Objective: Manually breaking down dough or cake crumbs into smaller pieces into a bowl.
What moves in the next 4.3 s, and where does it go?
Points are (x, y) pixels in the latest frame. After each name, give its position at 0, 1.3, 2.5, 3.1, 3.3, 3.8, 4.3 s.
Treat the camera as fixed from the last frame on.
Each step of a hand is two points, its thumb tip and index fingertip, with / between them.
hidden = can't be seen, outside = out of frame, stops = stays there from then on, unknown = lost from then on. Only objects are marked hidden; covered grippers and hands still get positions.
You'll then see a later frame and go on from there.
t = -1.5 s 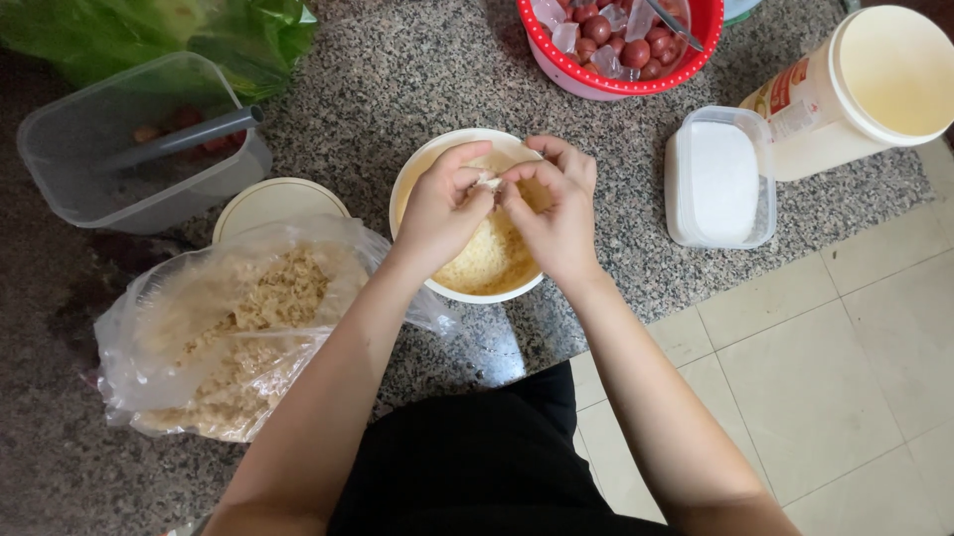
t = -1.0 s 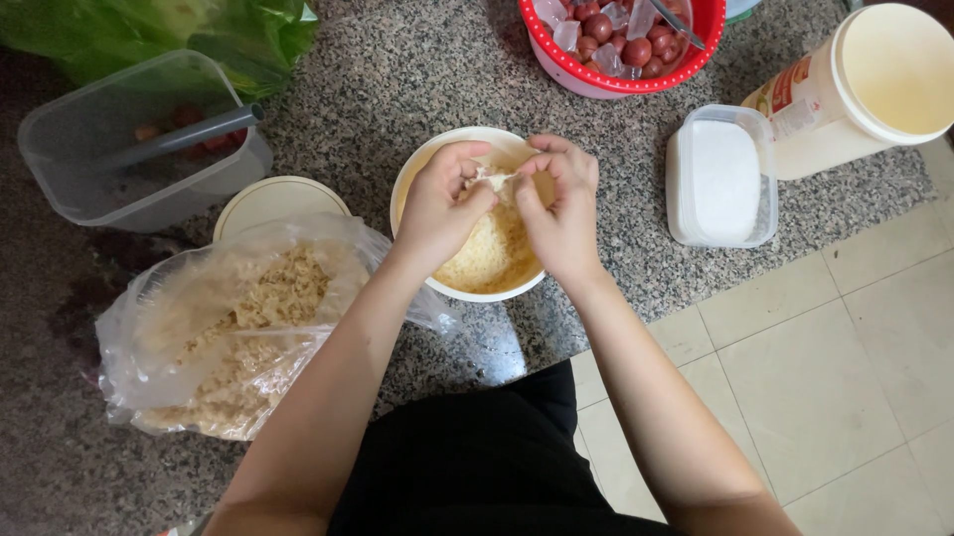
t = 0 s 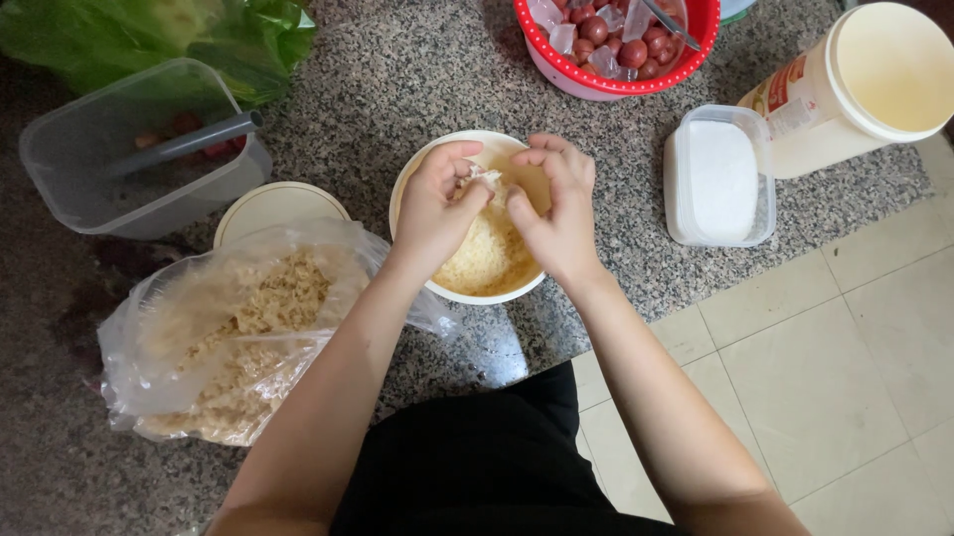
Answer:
left hand: (487, 185)/(480, 150) (487, 185)/(480, 145) (482, 190)/(475, 138) (484, 186)/(472, 137) (478, 181)/(466, 134) (485, 192)/(474, 137) (482, 180)/(465, 132)
right hand: (515, 194)/(522, 170) (514, 190)/(520, 182) (505, 195)/(507, 183) (517, 190)/(520, 179) (525, 186)/(529, 176) (500, 193)/(504, 174) (522, 182)/(527, 176)

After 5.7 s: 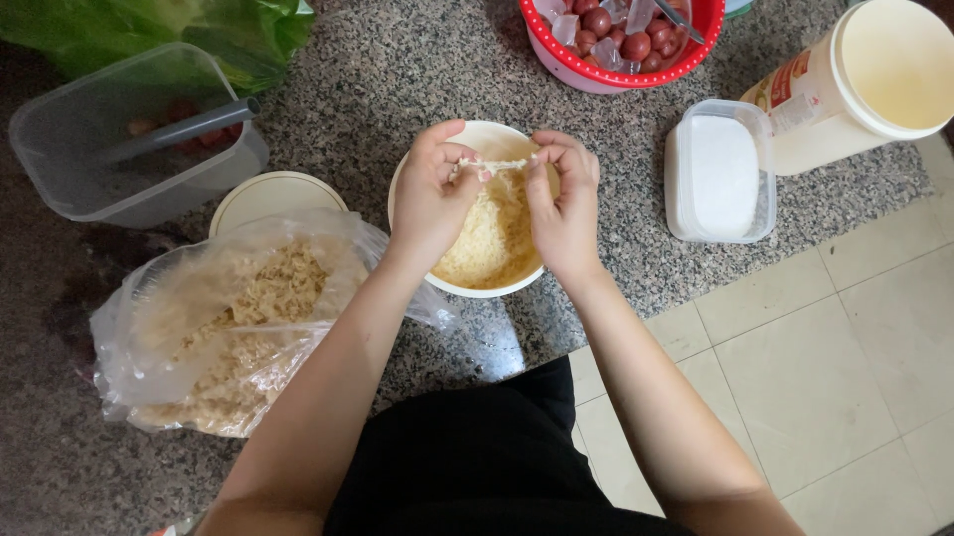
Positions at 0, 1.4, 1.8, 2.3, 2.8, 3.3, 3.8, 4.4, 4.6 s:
pale crumbly dough clump: (477, 165) (477, 167) (473, 176) (468, 177) (453, 175) (466, 180) (470, 181) (472, 166) (474, 167)
left hand: (477, 170)/(463, 126) (483, 170)/(470, 130) (492, 180)/(483, 133) (490, 180)/(484, 139) (476, 170)/(466, 138) (487, 177)/(479, 147) (488, 180)/(475, 154) (471, 173)/(459, 126) (476, 179)/(457, 122)
right hand: (533, 162)/(535, 165) (524, 166)/(525, 168) (511, 177)/(511, 174) (507, 181)/(509, 177) (510, 182)/(511, 173) (500, 189)/(502, 176) (509, 191)/(514, 181) (499, 189)/(510, 173) (498, 193)/(503, 175)

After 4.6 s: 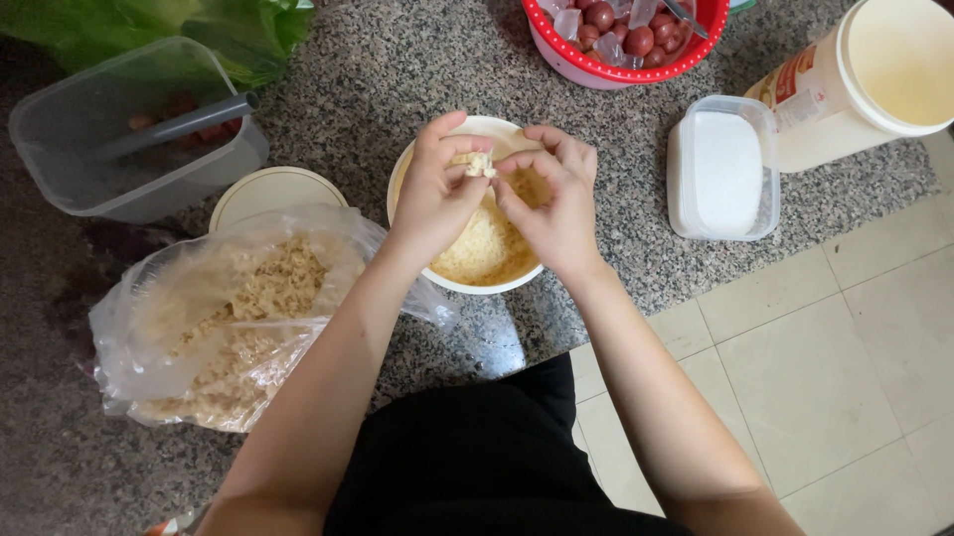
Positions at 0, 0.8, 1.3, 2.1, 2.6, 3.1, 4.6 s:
left hand: (478, 176)/(459, 117) (488, 179)/(470, 121) (494, 178)/(483, 135) (492, 176)/(473, 132) (489, 172)/(471, 129) (467, 147)/(469, 127) (484, 178)/(472, 118)
right hand: (499, 190)/(505, 172) (507, 185)/(513, 177) (506, 185)/(510, 179) (508, 188)/(514, 173) (522, 181)/(532, 175) (510, 184)/(525, 171) (504, 189)/(510, 170)

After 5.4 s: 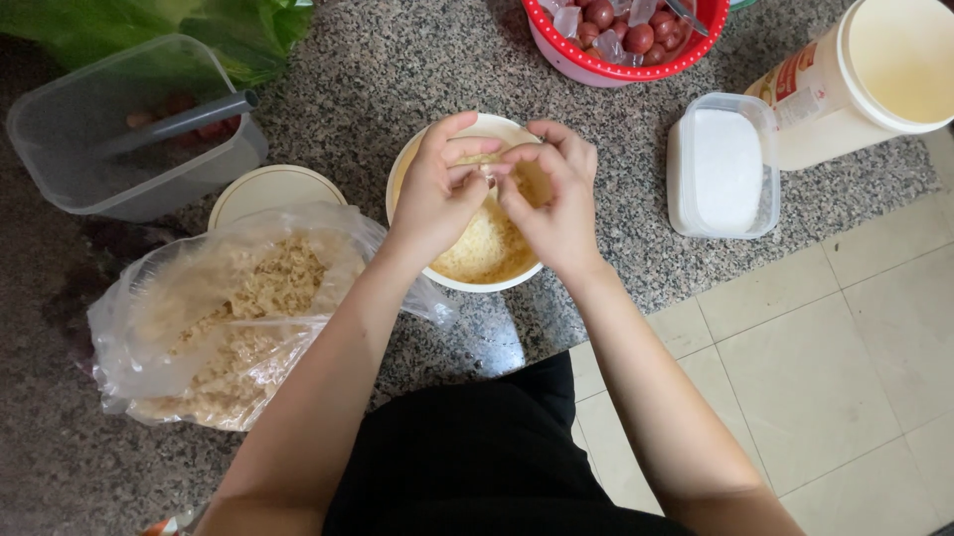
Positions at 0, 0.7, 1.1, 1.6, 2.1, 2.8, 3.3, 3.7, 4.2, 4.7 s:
left hand: (483, 176)/(471, 117) (492, 176)/(482, 129) (493, 180)/(483, 134) (494, 174)/(485, 132) (493, 179)/(487, 145) (475, 171)/(476, 121) (474, 181)/(483, 121) (491, 180)/(485, 133) (490, 174)/(487, 137) (488, 175)/(484, 141)
right hand: (506, 183)/(514, 161) (507, 179)/(510, 169) (511, 178)/(516, 171) (514, 175)/(517, 169) (520, 173)/(523, 170) (504, 185)/(507, 167) (496, 198)/(501, 179) (508, 179)/(512, 170) (510, 180)/(513, 172) (516, 180)/(520, 174)

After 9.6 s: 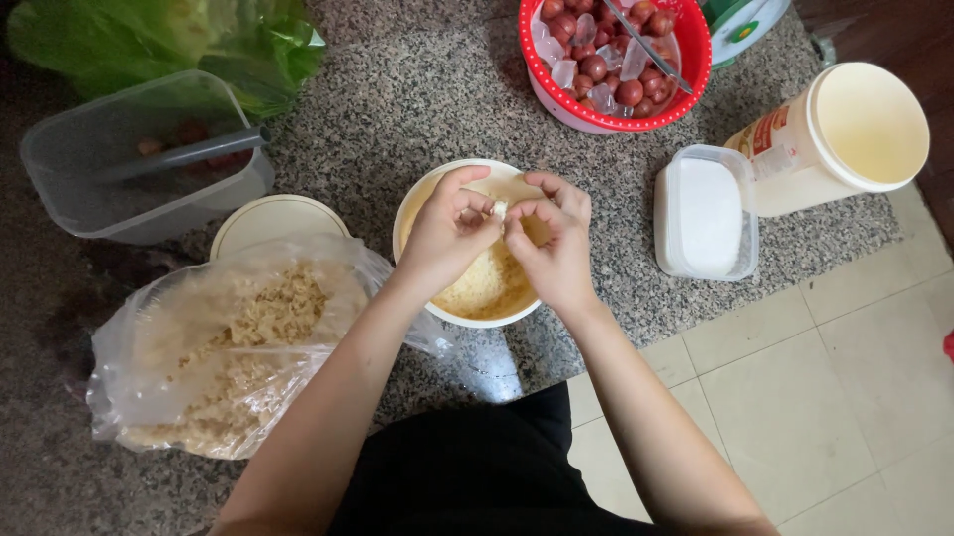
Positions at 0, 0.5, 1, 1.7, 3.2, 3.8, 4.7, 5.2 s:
pale crumbly dough clump: hidden hidden hidden hidden hidden hidden (196, 329) (434, 233)
left hand: (500, 220)/(486, 174) (499, 229)/(485, 175) (488, 219)/(477, 173) (487, 209)/(485, 178) (244, 304)/(233, 281) (276, 336)/(255, 336) (229, 310)/(224, 299) (411, 234)/(420, 209)
right hand: (510, 226)/(513, 222) (509, 231)/(514, 223) (526, 229)/(533, 221) (512, 231)/(512, 214) (509, 226)/(509, 218) (520, 226)/(518, 219) (520, 222)/(519, 216) (520, 218)/(520, 211)

